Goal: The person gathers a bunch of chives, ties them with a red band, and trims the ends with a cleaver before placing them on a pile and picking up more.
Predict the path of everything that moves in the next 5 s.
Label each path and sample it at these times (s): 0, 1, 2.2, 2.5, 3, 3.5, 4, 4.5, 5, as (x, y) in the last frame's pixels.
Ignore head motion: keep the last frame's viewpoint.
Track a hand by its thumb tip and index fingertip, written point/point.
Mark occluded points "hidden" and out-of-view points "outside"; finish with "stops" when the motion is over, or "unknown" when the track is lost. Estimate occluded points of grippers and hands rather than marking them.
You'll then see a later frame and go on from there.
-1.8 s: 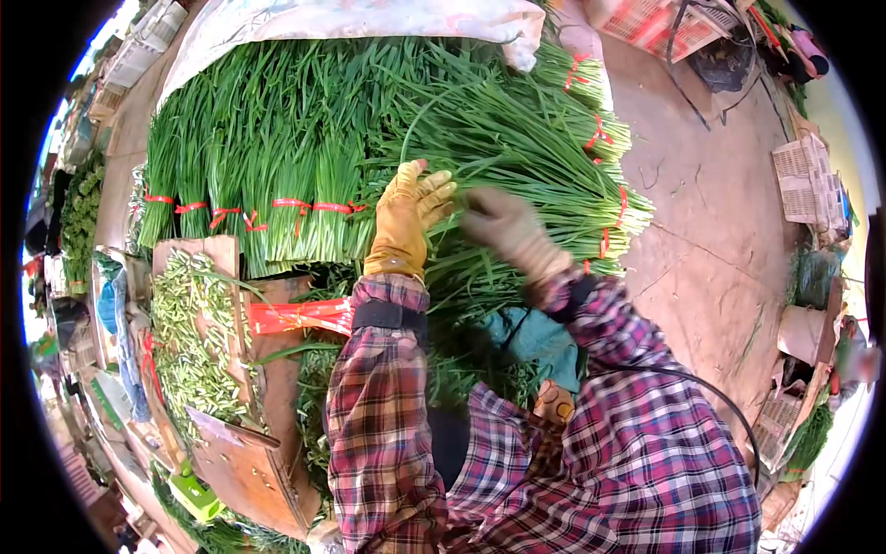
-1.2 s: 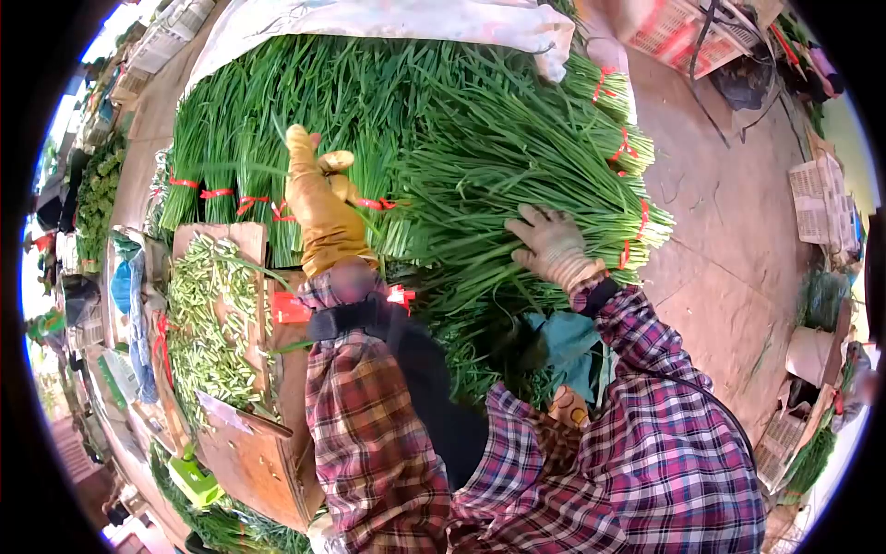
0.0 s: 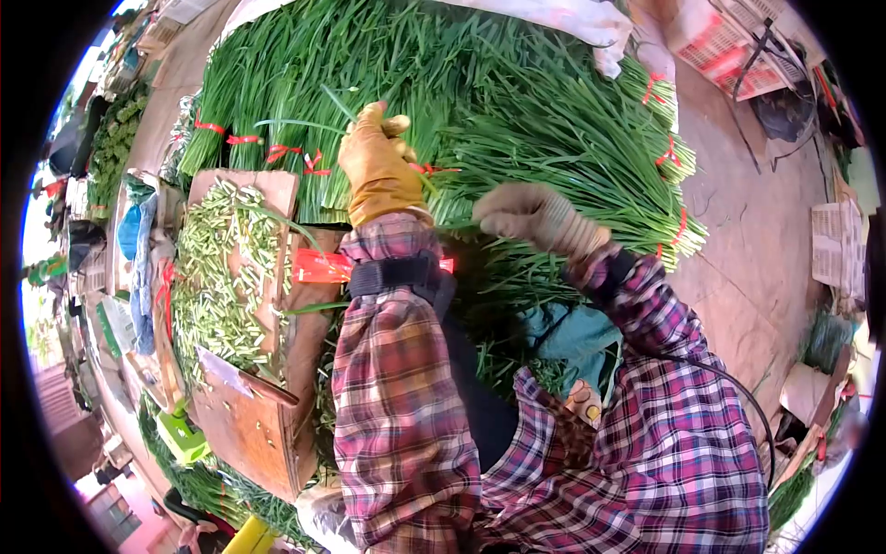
few stray chive stalks: (346, 132) (442, 127) (428, 116) (431, 108) (439, 117) (399, 133) (380, 149) (521, 179) (483, 174)
left hand: (373, 98)/(381, 102) (466, 111)/(471, 124) (451, 101)/(458, 120) (459, 93)/(467, 112) (462, 97)/(472, 117) (360, 101)/(396, 94) (350, 116)/(368, 108) (526, 146)/(547, 167) (484, 136)/(499, 141)
right hand: (493, 221)/(481, 212) (628, 163)/(625, 160) (617, 182)/(618, 173) (626, 178)/(625, 171) (615, 171)/(619, 172) (618, 190)/(622, 177) (612, 247)/(603, 246) (567, 207)/(568, 193) (618, 202)/(619, 180)

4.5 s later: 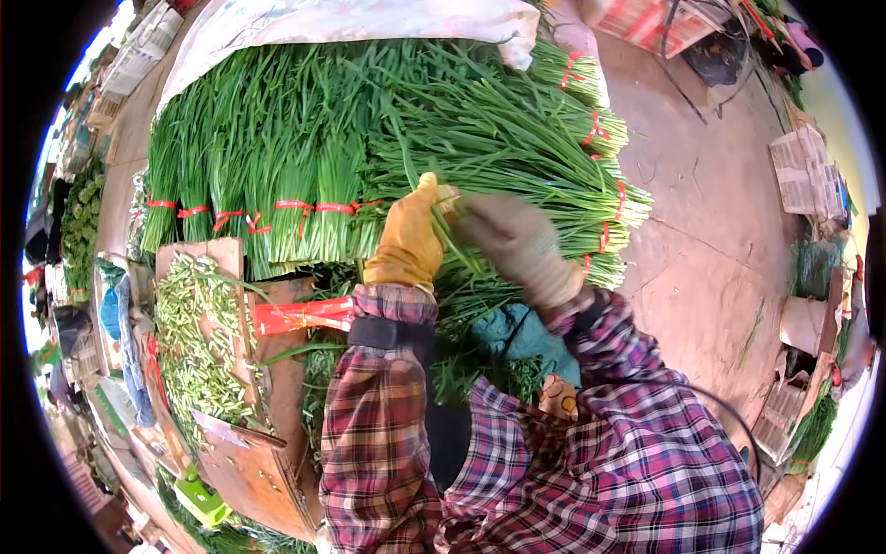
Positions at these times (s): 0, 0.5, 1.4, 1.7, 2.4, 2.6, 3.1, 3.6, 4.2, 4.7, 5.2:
few stray chive stalks: (426, 201) (389, 205) (400, 199) (426, 201) (341, 192) (348, 195) (331, 194) (319, 192) (311, 199) (268, 228) outside
left hand: (422, 168)/(451, 182) (382, 169)/(399, 170) (401, 152)/(414, 162) (441, 177)/(455, 185) (314, 129)/(346, 131) (338, 136)/(353, 140) (317, 136)/(333, 135) (294, 141)/(311, 140) (284, 151)/(299, 146) (231, 179)/(251, 160) outside
right hand: (468, 219)/(467, 204) (524, 199)/(521, 176) (691, 199)/(686, 199) (548, 178)/(538, 175) (586, 201)/(591, 175) (510, 140)/(503, 131) (463, 105)/(457, 110) (510, 137)/(497, 134) (466, 230)/(448, 213) (423, 284)/(409, 268) (442, 294)/(422, 278)

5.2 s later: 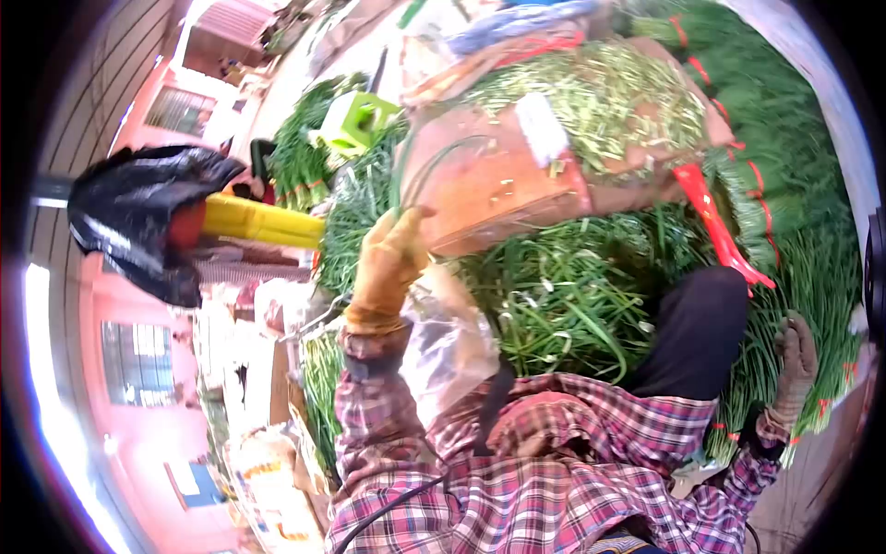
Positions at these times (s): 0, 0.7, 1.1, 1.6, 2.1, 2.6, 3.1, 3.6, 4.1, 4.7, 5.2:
bunch of untied green chives: hidden hidden (405, 427) (405, 427) (420, 444) (419, 443) (419, 442) (423, 444) (418, 447) (405, 446) (414, 448)
left hand: (416, 208)/(431, 212) (337, 234)/(319, 238) (290, 323)/(291, 311) (388, 502)/(360, 509) (407, 500)/(370, 500) (409, 505)/(379, 495) (421, 505)/(378, 497) (427, 509)/(382, 498) (422, 513)/(379, 500) (409, 512)/(379, 501) (383, 522)/(380, 515)
right hand: (793, 330)/(793, 313) (674, 227)/(664, 220) (664, 250)/(660, 239) (476, 277)/(471, 266) (400, 363)/(392, 358) (394, 389)/(388, 384) (381, 399)/(375, 391) (366, 433)/(361, 429) (364, 454)/(361, 450) (399, 512)/(375, 513) (399, 507)/(394, 506)

